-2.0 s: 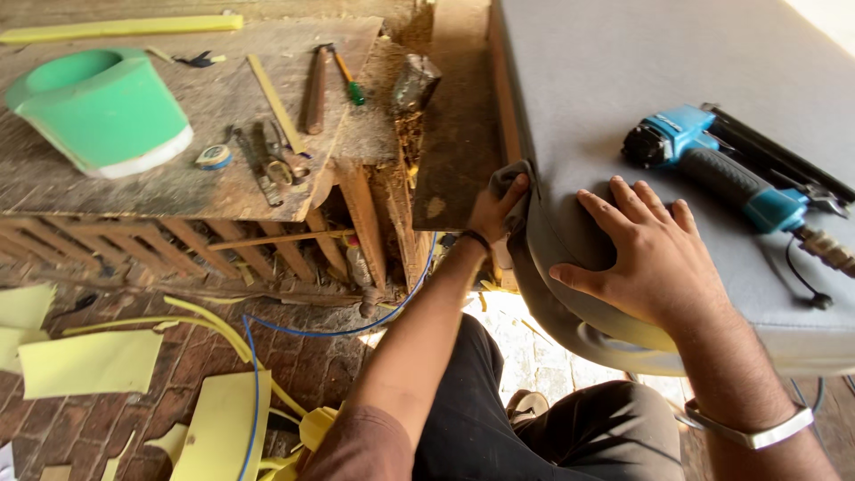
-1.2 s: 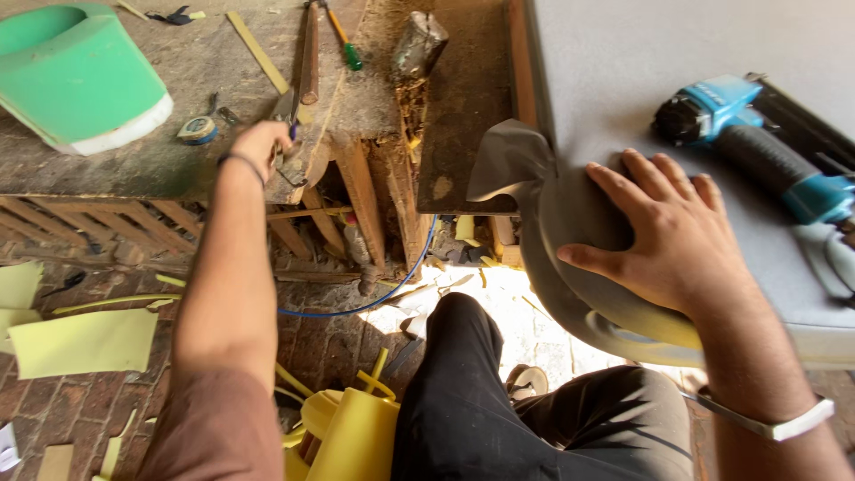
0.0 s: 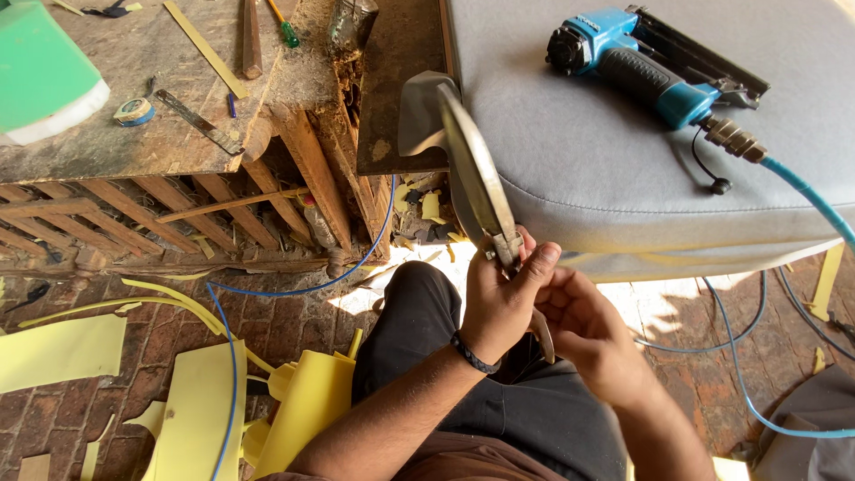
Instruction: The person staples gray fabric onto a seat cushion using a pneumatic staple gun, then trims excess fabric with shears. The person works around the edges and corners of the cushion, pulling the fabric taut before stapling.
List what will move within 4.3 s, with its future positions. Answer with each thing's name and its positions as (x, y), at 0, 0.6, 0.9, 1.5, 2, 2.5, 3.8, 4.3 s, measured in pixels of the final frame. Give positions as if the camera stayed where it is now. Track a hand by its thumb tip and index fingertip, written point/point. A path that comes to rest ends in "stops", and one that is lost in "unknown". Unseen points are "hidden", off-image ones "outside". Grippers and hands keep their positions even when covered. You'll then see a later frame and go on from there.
large metal shears: (502, 238) (624, 348) (664, 386) (639, 359) (626, 357) (619, 347) (611, 345) (605, 334)
long gray fabric offcut: (427, 123) (427, 123) (427, 123) (427, 123) (427, 123) (427, 123) (468, 205) (469, 202)
left hand: (550, 252)/(532, 267) (533, 291)/(543, 284) (541, 277)/(550, 274) (515, 256)/(512, 259) (507, 265)/(506, 268) (520, 259)/(524, 264) (509, 279)/(506, 288) (501, 281)/(495, 294)
right hand: (556, 341)/(535, 286) (624, 422)/(647, 414) (677, 461)/(713, 463) (656, 425)/(682, 429) (640, 422)/(666, 430) (637, 411)/(661, 423) (622, 415)/(660, 436) (621, 403)/(670, 428)

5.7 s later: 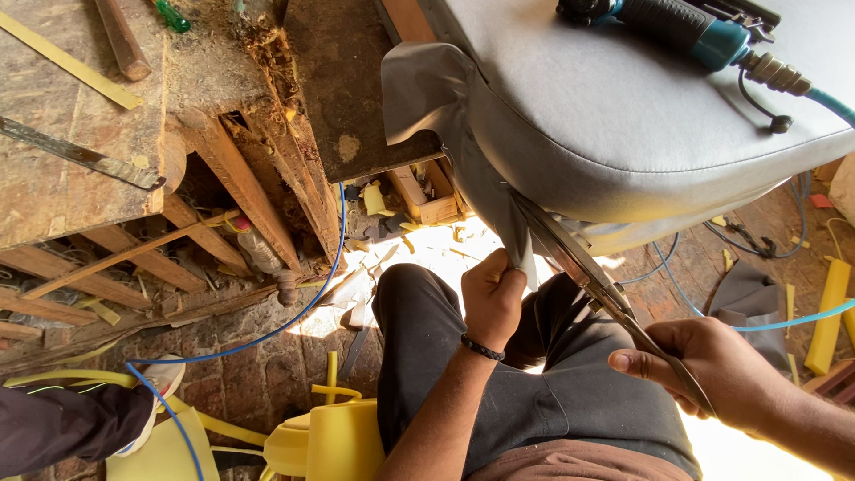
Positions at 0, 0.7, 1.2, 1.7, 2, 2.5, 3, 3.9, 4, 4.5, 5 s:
large metal shears: (601, 289) (574, 284) (558, 272) (679, 296) (749, 308) (727, 297) (701, 269) (676, 269) (669, 268) (576, 246) (547, 240)
long gray fabric offcut: (468, 160) (467, 155) (465, 152) (559, 172) (610, 170) (603, 163) (594, 158) (583, 160) (583, 162) (576, 156) (560, 159)
left hand: (514, 267)/(513, 286) (508, 277)/(495, 295) (500, 265)/(500, 268) (608, 280)/(591, 287) (643, 244)/(641, 261) (624, 225)/(617, 242) (618, 226)/(615, 233) (576, 232)/(572, 245) (569, 232)/(561, 250) (560, 235)/(550, 253) (533, 244)/(525, 262)
right hand: (612, 359)/(663, 386) (566, 331)/(605, 373) (554, 313)/(579, 353) (695, 354)/(720, 372) (767, 361)/(802, 380) (738, 353)/(776, 376) (711, 325)/(749, 353) (682, 313)/(718, 348) (678, 316)/(699, 345) (558, 299)/(557, 306) (522, 283)/(529, 295)

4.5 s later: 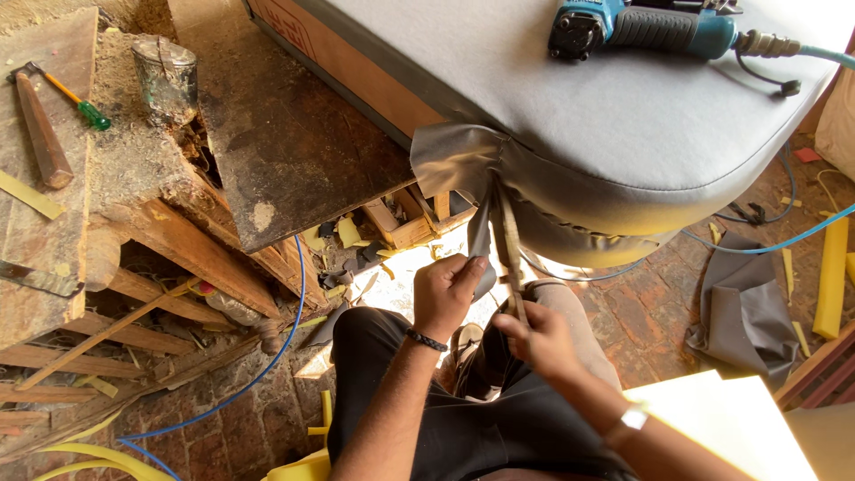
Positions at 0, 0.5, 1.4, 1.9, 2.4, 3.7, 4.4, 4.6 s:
large metal shears: (512, 261) (489, 256) (488, 246) (486, 245) (492, 250) (495, 241) (488, 233) (505, 268)
long gray fabric offcut: (470, 184) (457, 189) (453, 201) (446, 196) (434, 206) (429, 219) (429, 223) (355, 214)
left hand: (481, 258)/(480, 275) (457, 271)/(457, 288) (432, 286)/(422, 314) (419, 295)/(404, 324) (373, 290)/(367, 321) (480, 139)/(466, 144) (472, 141)/(460, 148) (371, 139)/(365, 138)
right hand: (499, 318)/(503, 324) (468, 304)/(482, 313) (469, 297)/(477, 307) (467, 297)/(478, 308) (475, 306)/(483, 318) (490, 299)/(497, 304) (479, 291)/(493, 299) (493, 326)/(504, 333)

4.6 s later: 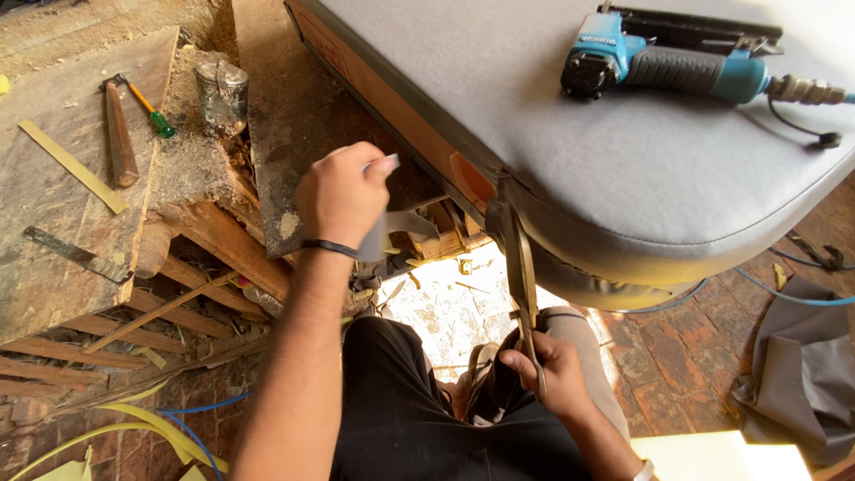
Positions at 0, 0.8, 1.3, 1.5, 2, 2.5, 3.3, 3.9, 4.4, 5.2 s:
large metal shears: (524, 297) (503, 327) (479, 317) (486, 316) (492, 315) (496, 310) (491, 310) (498, 300) (505, 295) (511, 297)
small gray fabric offcut: hidden (497, 208) (495, 211) (493, 212) (489, 211) (489, 211) (487, 209) (491, 210) (484, 222) (472, 226)
left hand: (393, 164)/(388, 162) (496, 223)/(495, 217) (492, 224)/(487, 224) (490, 221)/(488, 220) (486, 222)/(488, 223) (483, 225)/(492, 222) (480, 220)/(486, 221) (484, 227)/(485, 226) (473, 234)/(474, 238) (464, 241)/(463, 244)
right hand: (504, 355)/(516, 364) (496, 375)/(506, 381) (450, 352)/(463, 365) (460, 359)/(472, 373) (464, 357)/(476, 371) (469, 344)/(480, 359) (467, 341)/(476, 354) (475, 330)/(487, 340) (482, 329)/(498, 342) (491, 334)/(508, 349)

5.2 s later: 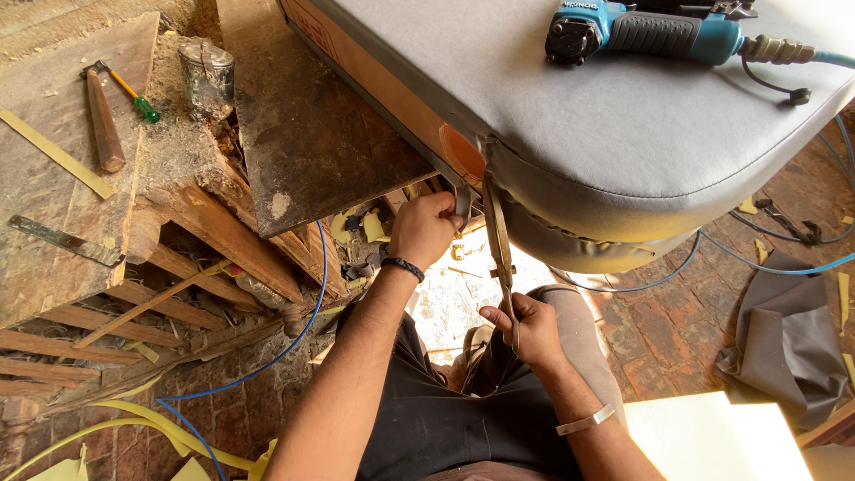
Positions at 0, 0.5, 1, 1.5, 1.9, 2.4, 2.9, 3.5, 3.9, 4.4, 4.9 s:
large metal shears: (502, 267) (540, 304) (616, 259) (595, 227) (730, 41) (531, 22) (462, 9) stops
gray upholstered seat cushion: (594, 94) (594, 94) (564, 41) (467, 88) (451, 77) (438, 77) (413, 78) (412, 71) (392, 83) (392, 74) (392, 74)
light blue air hose: (836, 59) (836, 59) (836, 59) (836, 59) (836, 59) (836, 59) (836, 59) (683, 49) (651, 98) (649, 122) (649, 122)
left hand: (455, 218)/(454, 221) (485, 174)/(488, 163) (454, 152)/(467, 180) (233, 141)/(243, 142) (380, 222)/(376, 197) (353, 216)/(362, 190) (267, 170)/(276, 146) (397, 171)/(395, 138) (348, 158)/(352, 121) (492, 169)/(485, 113) (501, 215)/(509, 121)
right hand: (483, 309)/(500, 324) (514, 348)/(532, 364) (580, 327)/(592, 337) (581, 300)/(595, 308) (684, 123)/(721, 138) (561, 63)/(569, 22) (596, 172)/(600, 170) (637, 60)/(645, 21) (538, 92)/(547, 45) (557, 204)/(554, 188) (520, 224)/(524, 228)

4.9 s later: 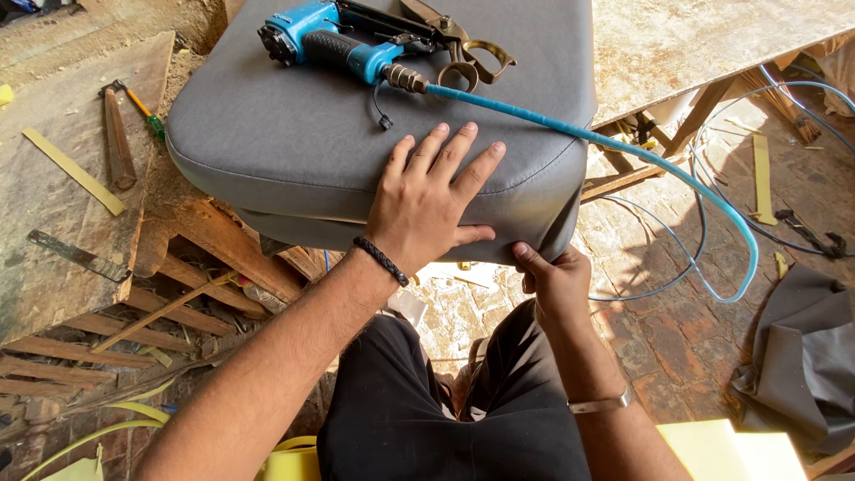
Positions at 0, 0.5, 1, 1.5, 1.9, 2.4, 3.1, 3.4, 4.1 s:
blue pneumatic staple gun: (339, 43) (339, 43) (339, 43) (339, 43) (332, 31) (447, 323) (507, 281) (498, 279) (473, 279)
light blue air hose: (652, 159) (652, 159) (652, 159) (652, 159) (652, 159) (601, 413) (641, 398) (635, 393) (616, 376)
left hand: (494, 235)/(499, 143) (505, 221)/(478, 147) (504, 272)/(511, 229) (519, 274)/(525, 222) (526, 271)/(528, 224) (524, 273)/(521, 229) (522, 271)/(517, 231) (468, 273)/(482, 255) (439, 269)/(451, 226)
right hand: (517, 242)/(522, 245) (519, 228)/(522, 233) (532, 225)/(534, 226) (432, 111)/(447, 94) (319, 83)/outside (462, 362)/(469, 294) (500, 325)/(514, 299) (483, 322)/(503, 298) (463, 317)/(480, 288)

